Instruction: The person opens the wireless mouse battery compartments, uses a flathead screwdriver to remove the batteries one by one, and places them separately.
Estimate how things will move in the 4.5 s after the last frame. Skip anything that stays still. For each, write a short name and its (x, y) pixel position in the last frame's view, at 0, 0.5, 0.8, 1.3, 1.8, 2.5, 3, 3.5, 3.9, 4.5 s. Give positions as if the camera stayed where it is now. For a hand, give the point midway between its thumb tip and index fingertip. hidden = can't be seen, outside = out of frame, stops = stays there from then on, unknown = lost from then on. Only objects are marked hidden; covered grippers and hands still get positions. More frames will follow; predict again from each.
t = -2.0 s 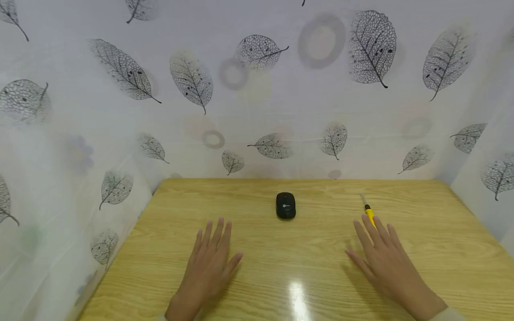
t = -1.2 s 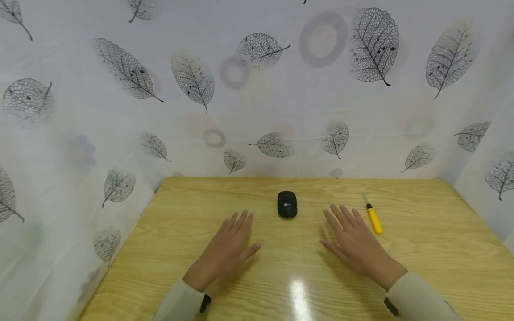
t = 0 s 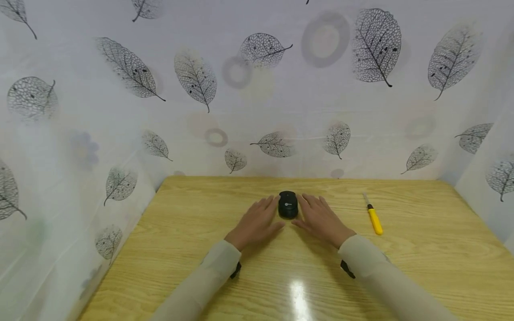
black wireless mouse: (288, 204) (289, 204) (288, 204) (288, 204) (289, 208) (292, 214) (294, 217) stops
left hand: (281, 210) (285, 206) (286, 208) (287, 209) (287, 212) (289, 217) (292, 218) (293, 219) (295, 222) (293, 216)
right hand: (295, 209) (292, 206) (291, 207) (292, 208) (294, 211) (298, 216) stops

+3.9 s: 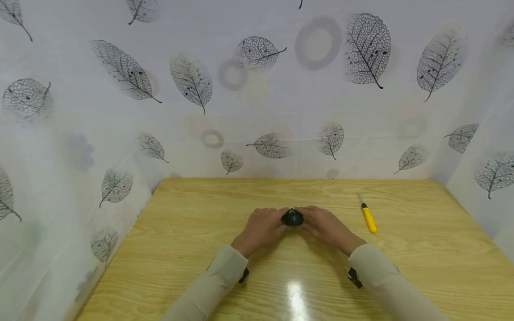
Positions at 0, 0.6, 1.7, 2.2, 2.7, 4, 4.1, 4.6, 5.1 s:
left hand: (290, 222) (289, 215) (293, 210) (291, 207) (288, 206) stops
right hand: (296, 217) (296, 216) (293, 211) (293, 208) (293, 208) (289, 213) stops

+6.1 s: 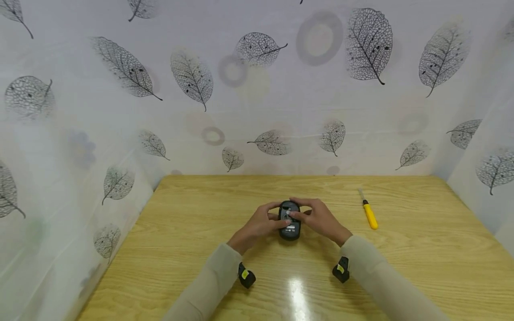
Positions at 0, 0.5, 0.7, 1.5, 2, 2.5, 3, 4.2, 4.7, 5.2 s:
black battery cover: (292, 206) (293, 205) (294, 204) (295, 200) (300, 196) (307, 199) (310, 204) stops
right hand: (289, 207) (292, 205) (293, 205) (295, 200) (301, 195) (307, 199) (310, 204) (312, 203) (312, 203) (319, 195)

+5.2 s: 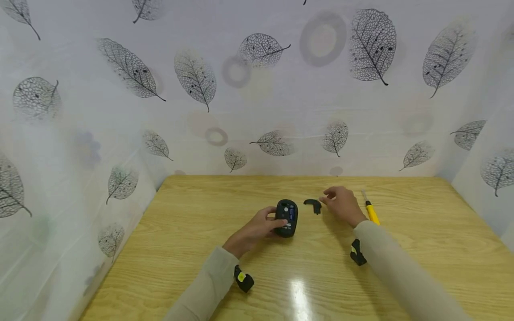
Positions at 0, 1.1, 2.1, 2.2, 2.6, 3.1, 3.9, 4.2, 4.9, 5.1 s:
yellow-handled flathead screwdriver: (370, 210) (371, 210) (371, 212) (371, 211) (372, 211) (368, 207) (352, 201) (347, 199) (335, 199) (332, 201)
right hand: (322, 196) (365, 209) (374, 222) (374, 220) (378, 220) (375, 214) (359, 204) (354, 201) (341, 200) (338, 201)

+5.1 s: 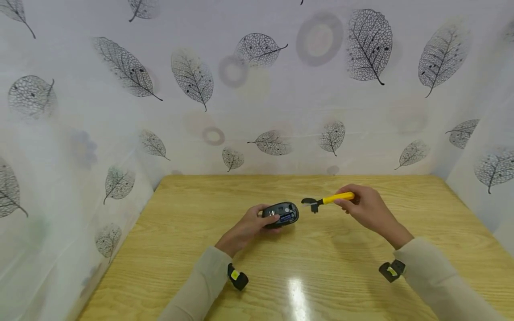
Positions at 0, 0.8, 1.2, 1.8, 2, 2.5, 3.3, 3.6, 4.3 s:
yellow-handled flathead screwdriver: (329, 200) (322, 207) (319, 208) (323, 210) (324, 211) (323, 214) stops
right hand: (336, 200) (327, 207) (324, 208) (329, 208) (330, 212) (330, 215) (330, 218) (329, 220) (328, 222)

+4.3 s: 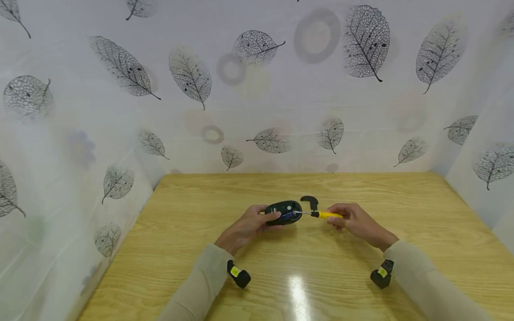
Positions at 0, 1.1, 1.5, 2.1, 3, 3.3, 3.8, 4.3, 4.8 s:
yellow-handled flathead screwdriver: (321, 215) (324, 212) (331, 206) (338, 203) (347, 197) (352, 198) (359, 202) stops
right hand: (327, 219) (329, 216) (336, 207) (345, 206) (354, 208) (357, 211) (362, 215) stops

